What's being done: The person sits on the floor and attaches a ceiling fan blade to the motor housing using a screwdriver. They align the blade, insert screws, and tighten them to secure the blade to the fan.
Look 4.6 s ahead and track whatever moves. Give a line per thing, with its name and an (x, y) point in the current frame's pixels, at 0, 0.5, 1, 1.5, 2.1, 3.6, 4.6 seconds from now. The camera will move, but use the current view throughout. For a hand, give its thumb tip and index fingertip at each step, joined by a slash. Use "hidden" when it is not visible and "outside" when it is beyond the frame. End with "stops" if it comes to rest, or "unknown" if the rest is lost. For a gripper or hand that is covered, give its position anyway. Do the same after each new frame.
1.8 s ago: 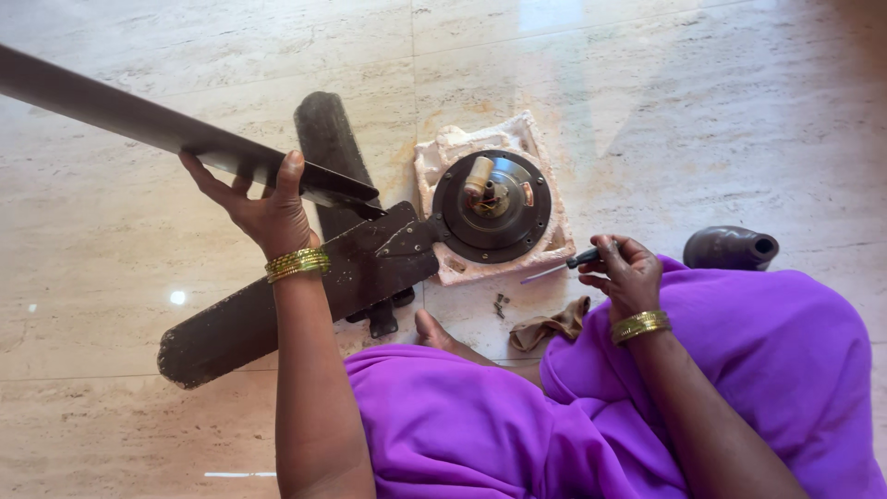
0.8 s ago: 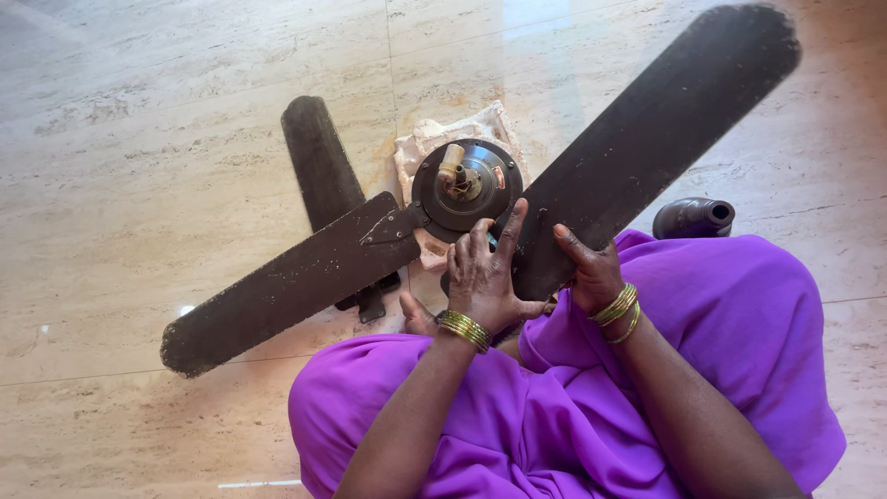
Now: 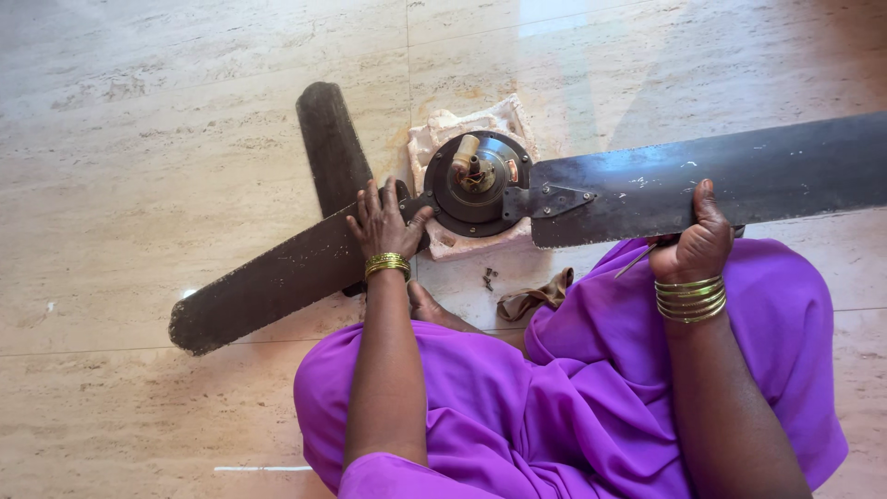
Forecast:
dark fan blade with bracket: (714, 177) (735, 183) (733, 183) (745, 183) (743, 177) (742, 168) (736, 172)
white foam packing base: (467, 122) (469, 118) (467, 118) (455, 116) (451, 116) (449, 117) (465, 110)
dark-handled screwdriver: (654, 247) (651, 237) (652, 235) (654, 229) (649, 235) (669, 224) (668, 224)
left hand: (435, 209)/(390, 177) (401, 200)/(370, 185) (401, 203)/(372, 190) (405, 212)/(372, 209) (401, 212)/(368, 206) (454, 210)/(425, 199) (448, 200)/(422, 186)
right hand: (712, 179)/(696, 173) (722, 177)/(695, 175) (719, 175)/(693, 173) (724, 171)/(697, 179) (714, 171)/(699, 182) (749, 165)/(726, 173) (743, 168)/(715, 175)

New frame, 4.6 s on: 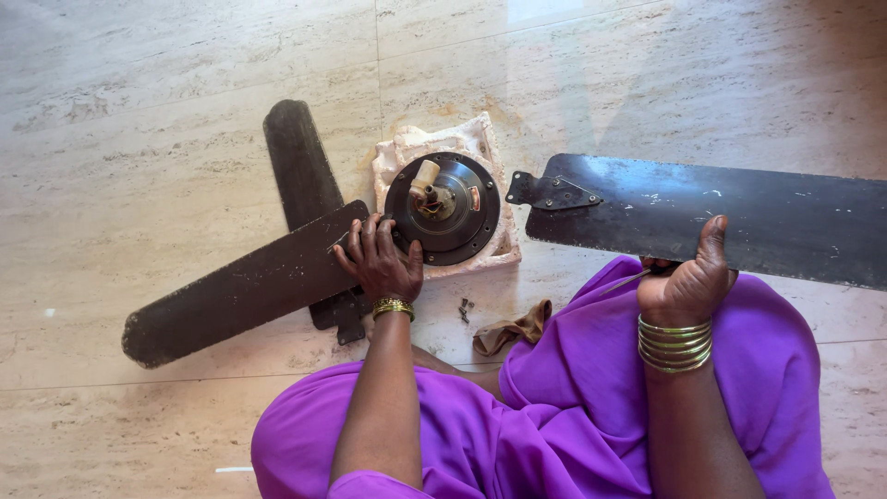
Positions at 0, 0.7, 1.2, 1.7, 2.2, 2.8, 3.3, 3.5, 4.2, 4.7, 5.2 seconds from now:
dark fan blade with bracket: (721, 218) (704, 213) (725, 217) (724, 212) (746, 222) (755, 228) (743, 208) (725, 158) (695, 119) (684, 107) (668, 92)
fan motor with one attached blade: (442, 208) (439, 204) (424, 207) (422, 206) (430, 213) (431, 226) (443, 224) (438, 209) stops
white foam packing base: (435, 140) (446, 134) (443, 135) (439, 133) (460, 144) (479, 161) (489, 167) (478, 144) stops
dark-handled screwdriver: (649, 270) (642, 270) (649, 267) (645, 265) (648, 270) (646, 275) (644, 267) (643, 237) (642, 196) (624, 190) (616, 182)
left hand: (417, 237)/(391, 222) (409, 230)/(385, 207) (501, 188)/(481, 150) (491, 162)/(482, 148) (500, 198)/(500, 174) (506, 244)/(517, 219) (484, 318)/(486, 283) (441, 308)/(431, 284) (441, 286)/(433, 286) (447, 297)/(435, 292) (450, 296)/(437, 291)
right hand: (728, 214)/(699, 219) (731, 216)/(699, 211) (747, 223)/(715, 212) (740, 217)/(708, 210) (734, 219)/(705, 223) (728, 219)/(702, 227) (718, 204)/(688, 210) (709, 156)/(682, 173) (709, 115)/(673, 122) (675, 108)/(648, 119) (614, 131)/(640, 136)

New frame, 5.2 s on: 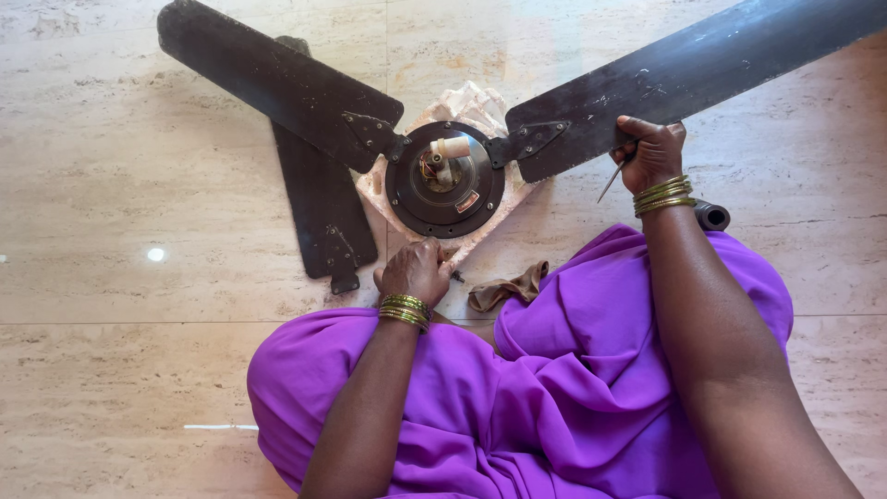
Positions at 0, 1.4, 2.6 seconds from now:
dark fan blade with bracket: (679, 76) (634, 102) (637, 110)
dark-handled screwdriver: (621, 164) (614, 191) (622, 213)
left hand: (452, 267)/(439, 261) (444, 267)/(435, 260) (465, 276)/(457, 281)
right hand: (624, 112)/(647, 119) (599, 126)/(614, 143) (634, 150)/(646, 145)

